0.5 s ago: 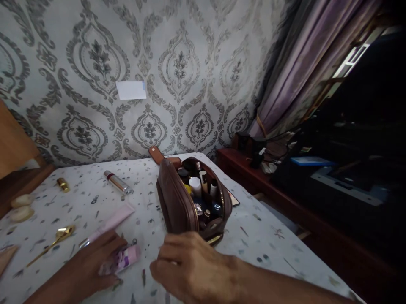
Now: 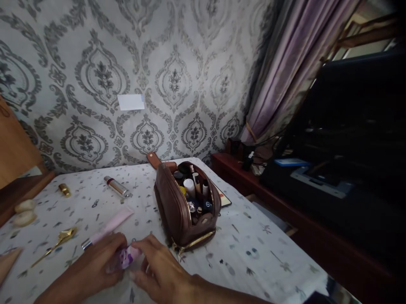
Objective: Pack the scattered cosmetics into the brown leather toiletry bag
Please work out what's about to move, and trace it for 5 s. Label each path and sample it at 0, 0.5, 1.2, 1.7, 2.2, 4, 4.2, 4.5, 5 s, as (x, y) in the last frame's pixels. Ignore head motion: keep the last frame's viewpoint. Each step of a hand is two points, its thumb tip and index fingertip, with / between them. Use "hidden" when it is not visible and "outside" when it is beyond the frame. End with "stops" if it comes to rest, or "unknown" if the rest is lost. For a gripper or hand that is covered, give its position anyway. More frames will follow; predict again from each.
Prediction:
small pink tube with purple print: (126, 258) (137, 236) (180, 162) (187, 164) (189, 168) (200, 183) (200, 189) (198, 191) (193, 190)
left hand: (118, 264)/(125, 255) (129, 248)/(132, 233) (123, 228)/(128, 229) (132, 237)/(135, 239) (134, 243)/(136, 244) (136, 247)/(137, 247) (137, 244)/(138, 247) stops
right hand: (130, 280)/(127, 253) (139, 235)/(141, 228) (183, 150)/(181, 148) (187, 155)/(187, 155) (187, 161)/(188, 160) (197, 185)/(202, 182) (198, 192)/(201, 187) stops

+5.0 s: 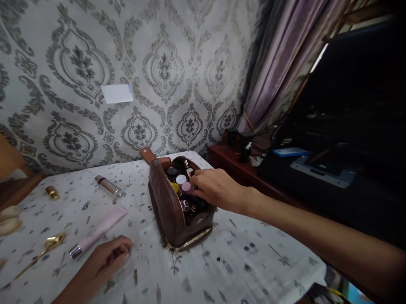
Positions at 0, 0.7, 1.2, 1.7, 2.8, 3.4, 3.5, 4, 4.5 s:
small cream jar with yellow lid: (8, 226) (8, 226) hidden hidden (120, 237) (120, 242) (138, 222) (151, 219) (148, 229)
left hand: (130, 251)/(132, 253) (87, 228)/(94, 226) (8, 223)/(2, 214) unknown
right hand: (191, 189)/(195, 188) (109, 295)/(127, 300) (92, 280)/(107, 291) (92, 279)/(106, 289) (116, 243)/(118, 235) (118, 267)/(124, 229) (136, 250)/(139, 212) (152, 232)/(150, 205) (157, 226)/(149, 213)

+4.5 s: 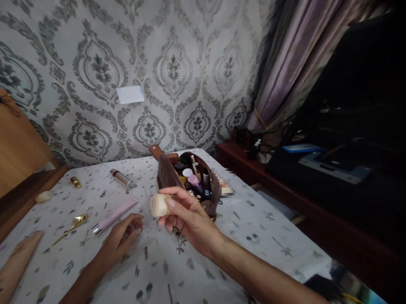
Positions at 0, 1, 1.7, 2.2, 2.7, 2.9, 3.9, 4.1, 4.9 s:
small cream jar with yellow lid: (160, 205) (195, 158) (185, 177) hidden hidden hidden (193, 187) stops
left hand: (141, 228)/(144, 222) (140, 226)/(143, 221) (141, 224)/(143, 223) (142, 225)/(144, 223) (140, 229)/(143, 228) (140, 229)/(143, 227) (144, 225)/(146, 228) (144, 225)/(146, 228) (114, 207)/(121, 208)
right hand: (167, 200)/(160, 194) (194, 161)/(195, 160) (187, 182)/(184, 177) (188, 185)/(185, 181) (196, 183)/(192, 187) (195, 183)/(194, 188) (193, 186)/(191, 188) (193, 180)/(192, 184) (104, 230)/(110, 237)

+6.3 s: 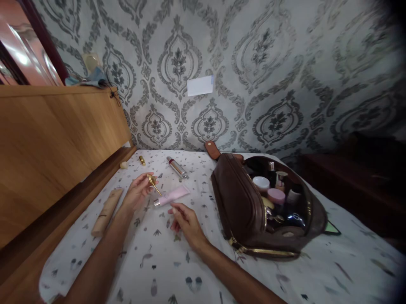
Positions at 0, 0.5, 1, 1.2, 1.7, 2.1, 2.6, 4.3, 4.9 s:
gold long-stemmed hair clip: (154, 183) (168, 192) (169, 194) (169, 193) (169, 194) (172, 193) (191, 191) (294, 189) (293, 194)
left hand: (151, 178)/(153, 175) (164, 187)/(170, 183) (164, 186)/(170, 183) (165, 186)/(171, 183) (168, 188)/(171, 186) (172, 190)/(170, 186) (194, 190)/(187, 183) (307, 186)/(312, 187) (302, 198)/(305, 197)
right hand: (171, 208)/(168, 207) (174, 205)/(171, 214) (173, 206)/(172, 213) (173, 206)/(173, 213) (180, 202)/(179, 211) (186, 199)/(181, 201) (185, 201)/(180, 204) unknown

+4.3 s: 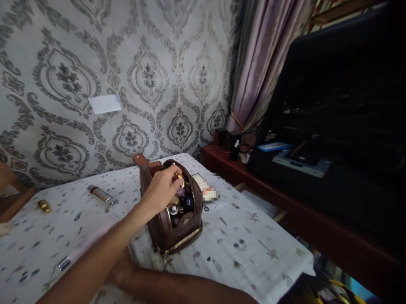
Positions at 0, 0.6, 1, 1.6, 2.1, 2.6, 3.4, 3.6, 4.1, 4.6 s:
left hand: (181, 178)/(184, 177) (185, 187)/(187, 185) (183, 186)/(186, 183) (180, 185)/(185, 187) (107, 212)/(109, 208) (92, 243)/(98, 226) (86, 250)/(93, 234) (85, 251)/(93, 237) (82, 236)/(81, 232) (20, 224)/(12, 219)

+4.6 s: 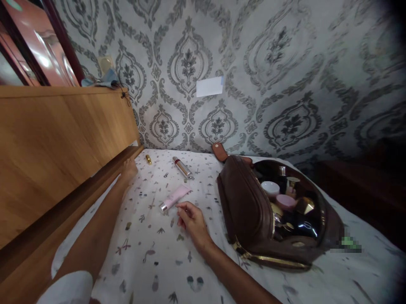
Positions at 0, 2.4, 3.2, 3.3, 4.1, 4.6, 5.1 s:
small cream jar with yellow lid: hidden (138, 165) (141, 165) (141, 165) (155, 173) (156, 179) (162, 183)

